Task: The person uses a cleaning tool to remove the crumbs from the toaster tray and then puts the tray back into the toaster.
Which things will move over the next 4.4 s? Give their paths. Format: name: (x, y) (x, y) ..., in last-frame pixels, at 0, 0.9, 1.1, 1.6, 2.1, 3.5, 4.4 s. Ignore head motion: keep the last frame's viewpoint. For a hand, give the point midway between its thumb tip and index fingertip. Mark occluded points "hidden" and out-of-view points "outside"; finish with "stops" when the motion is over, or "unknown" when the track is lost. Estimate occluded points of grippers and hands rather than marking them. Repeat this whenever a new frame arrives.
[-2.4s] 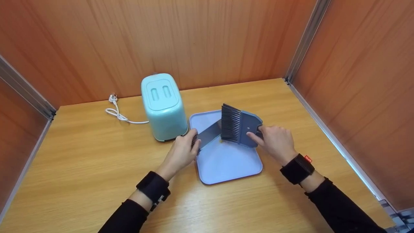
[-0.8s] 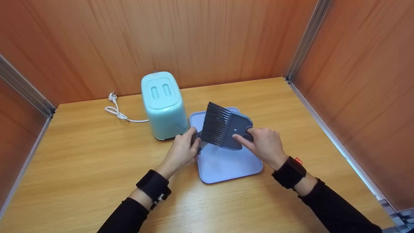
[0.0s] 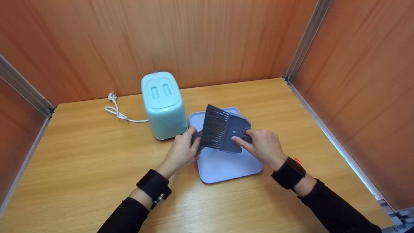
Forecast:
blue-grey hand brush with dark bristles: (230, 131) (251, 118) (248, 119) (247, 126) (252, 121) (234, 132) (234, 132)
metal toaster crumb tray with grey handle: (201, 138) (211, 134) (211, 134) (211, 134) (212, 133) (205, 136) (207, 135)
right hand: (238, 141) (259, 129) (258, 130) (255, 134) (259, 130) (243, 142) (242, 139)

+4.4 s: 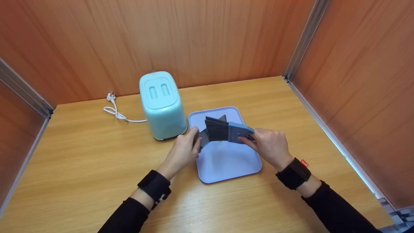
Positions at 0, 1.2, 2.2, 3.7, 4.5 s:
blue-grey hand brush with dark bristles: (233, 131) (249, 121) (250, 120) (234, 148) (239, 142)
metal toaster crumb tray with grey handle: (206, 135) (210, 132) (210, 131) (213, 128) (213, 128)
right hand: (241, 138) (254, 128) (259, 134) (246, 154) (250, 148)

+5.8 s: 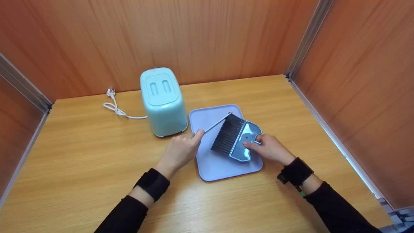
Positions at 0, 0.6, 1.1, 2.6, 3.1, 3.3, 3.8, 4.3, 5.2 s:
blue-grey hand brush with dark bristles: (239, 139) (233, 149) (241, 140) (239, 141) (239, 142) (239, 140) (238, 143) (239, 137) (235, 148)
right hand: (249, 146) (245, 154) (249, 147) (248, 149) (248, 149) (248, 148) (248, 149) (249, 146) (246, 155)

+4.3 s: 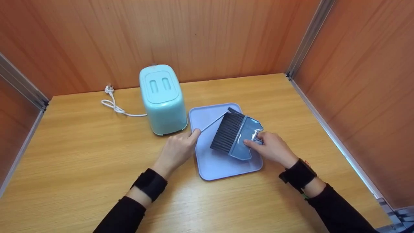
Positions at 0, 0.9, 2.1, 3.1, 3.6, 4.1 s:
blue-grey hand brush with dark bristles: (239, 136) (235, 147) (250, 112) (246, 122) (240, 120) (264, 109)
metal toaster crumb tray with grey handle: (212, 124) (207, 122) (209, 130) stops
right hand: (249, 145) (246, 154) (257, 129) (256, 135) (249, 135) (268, 124)

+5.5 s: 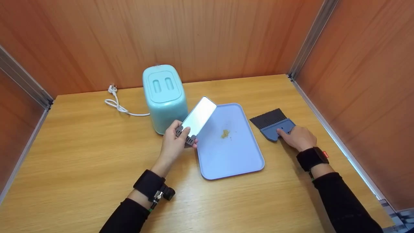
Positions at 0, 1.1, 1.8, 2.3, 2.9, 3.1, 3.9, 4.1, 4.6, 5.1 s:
metal toaster crumb tray with grey handle: (197, 120) (198, 120) (203, 117) (208, 116) (205, 118) (202, 120) (193, 148) (186, 154) (178, 153) (180, 153)
left hand: (186, 129) (188, 129) (195, 126) (200, 129) (199, 131) (197, 133) (166, 109) stops
right hand: (283, 137) (281, 133) (224, 128) (200, 130) (198, 131) (196, 133) (192, 163) (186, 168) (176, 167) (177, 166)

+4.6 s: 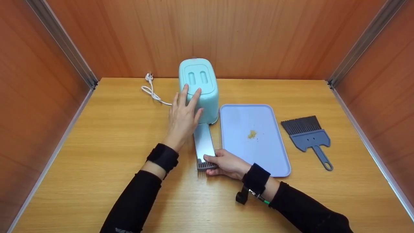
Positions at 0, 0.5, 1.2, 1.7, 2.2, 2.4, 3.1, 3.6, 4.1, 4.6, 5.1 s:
metal toaster crumb tray with grey handle: (204, 146) (205, 146) (206, 146) (204, 146) (204, 140) (203, 138) (203, 135) (203, 133) (203, 133) (203, 129) (204, 128)
right hand: (200, 159) (202, 158) (204, 158) (202, 158) (200, 150) (199, 147) (199, 142) (197, 138) (201, 140) (203, 132) (205, 125)

